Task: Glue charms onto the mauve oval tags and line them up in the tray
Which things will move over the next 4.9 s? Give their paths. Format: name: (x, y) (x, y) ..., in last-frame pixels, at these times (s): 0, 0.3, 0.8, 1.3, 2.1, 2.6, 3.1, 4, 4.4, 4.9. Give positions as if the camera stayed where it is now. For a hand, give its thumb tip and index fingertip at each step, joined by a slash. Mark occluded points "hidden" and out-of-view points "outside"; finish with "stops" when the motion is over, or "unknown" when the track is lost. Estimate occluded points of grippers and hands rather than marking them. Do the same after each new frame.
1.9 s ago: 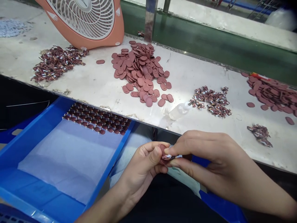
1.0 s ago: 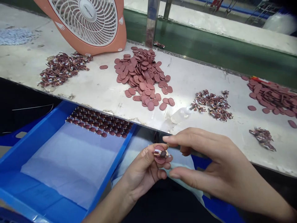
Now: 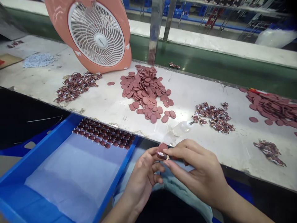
mauve oval tag with charm: (162, 151) (156, 151) (111, 151) (110, 149) (111, 149) (111, 145) (112, 145) hidden hidden hidden
left hand: (150, 153)/(159, 153) (156, 159)/(151, 159) (112, 152)/(110, 153) (111, 150)/(109, 150) (112, 149)/(108, 149) (114, 143)/(110, 141) (116, 143)/(112, 141) (124, 146)/(121, 146) (125, 147)/(124, 148) (125, 147)/(124, 148)
right hand: (169, 159)/(163, 154) (162, 160)/(157, 154) (171, 176)/(168, 175) (175, 166)/(171, 165) (177, 165)/(174, 164) (178, 165)/(175, 164) (181, 163)/(178, 162) (183, 163)/(180, 160) stops

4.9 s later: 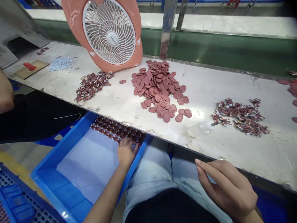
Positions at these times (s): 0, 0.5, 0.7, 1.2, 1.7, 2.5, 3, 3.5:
clear glue bottle: (200, 129) (200, 129) (200, 129) (200, 156) (201, 167) (232, 183) (273, 204) (257, 211)
mauve oval tag: hidden hidden hidden (178, 157) (178, 170) (170, 165) (179, 175) (180, 177)
left hand: (137, 143)/(136, 144) (146, 128)/(144, 126) (170, 122)/(168, 114) (176, 157)/(181, 162) (184, 178)/(184, 173) (166, 167)/(170, 157) (177, 179)/(178, 164) (179, 183)/(179, 166)
right hand: (200, 167)/(198, 162) (205, 152)/(216, 138) (192, 136)/(206, 119) (183, 158)/(190, 151) (185, 169)/(188, 161) (223, 182)/(218, 164) (286, 211)/(247, 179) (261, 219)/(235, 185)

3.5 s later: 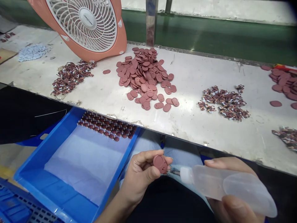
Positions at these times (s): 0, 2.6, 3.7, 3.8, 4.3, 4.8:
clear glue bottle: (227, 187) (239, 178) (188, 114) stops
mauve oval tag: (160, 164) (158, 160) (152, 155) (155, 155) (166, 167) (165, 166)
small brown and white charm: hidden hidden (222, 107) (222, 110) (179, 162) (172, 163)
left hand: (159, 170)/(160, 154) (157, 164)/(157, 151) (153, 156)/(150, 145) (155, 155)/(152, 145) (164, 166)/(170, 157) (163, 164)/(169, 158)
right hand: (229, 194)/(211, 167) (262, 190)/(220, 155) (216, 107)/(215, 106) (225, 113)/(220, 110) (181, 167)/(174, 161) (177, 169)/(173, 168)

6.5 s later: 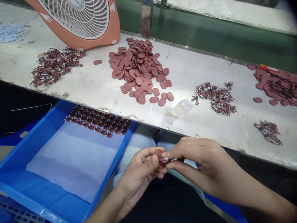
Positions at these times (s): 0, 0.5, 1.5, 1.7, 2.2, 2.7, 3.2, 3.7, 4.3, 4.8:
mauve oval tag: (160, 157) (160, 158) (156, 159) (154, 158) (155, 152) (151, 139) (113, 138) stops
small brown and white charm: (165, 160) (166, 163) (157, 155) (156, 156) (156, 153) (140, 149) (101, 142) (106, 138) (107, 138) (107, 136)
left hand: (160, 155)/(164, 155) (161, 157)/(164, 156) (150, 152)/(160, 154) (149, 152)/(158, 155) (140, 146)/(159, 145) (153, 151)/(146, 150) (112, 140)/(113, 141) (113, 139)/(111, 138) (113, 137)/(111, 138) (140, 101)/(136, 96)
right hand: (170, 165)/(164, 165) (172, 167)/(165, 167) (169, 159)/(160, 153) (163, 164)/(156, 154) (160, 156)/(155, 152) unknown

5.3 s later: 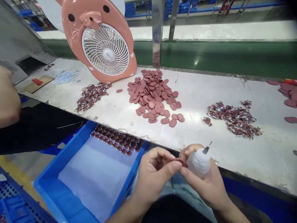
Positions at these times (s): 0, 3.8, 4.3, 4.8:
clear glue bottle: (199, 163) hidden (194, 138) (185, 134)
mauve oval tag: (180, 162) (165, 176) (154, 163) hidden
left hand: (180, 163)/(175, 160) (162, 178)/(168, 166) (152, 165)/(153, 154) unknown

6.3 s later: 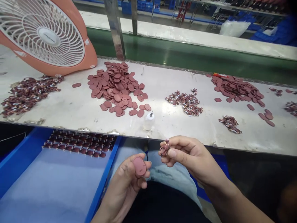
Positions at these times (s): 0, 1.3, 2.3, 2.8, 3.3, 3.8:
mauve oval tag: (139, 166) (139, 173) (141, 169) (140, 181) (139, 177) (141, 170)
small brown and white charm: (164, 149) (143, 172) (145, 171) (146, 180) (148, 191) (146, 177)
left hand: (134, 160)/(142, 156) (134, 164)/(144, 173) (139, 162)/(147, 169) (139, 182)/(146, 175) (138, 180)/(145, 173) (138, 164)/(146, 174)
right hand: (167, 153)/(163, 148) (145, 177)/(142, 181) (148, 174)/(147, 179) unknown

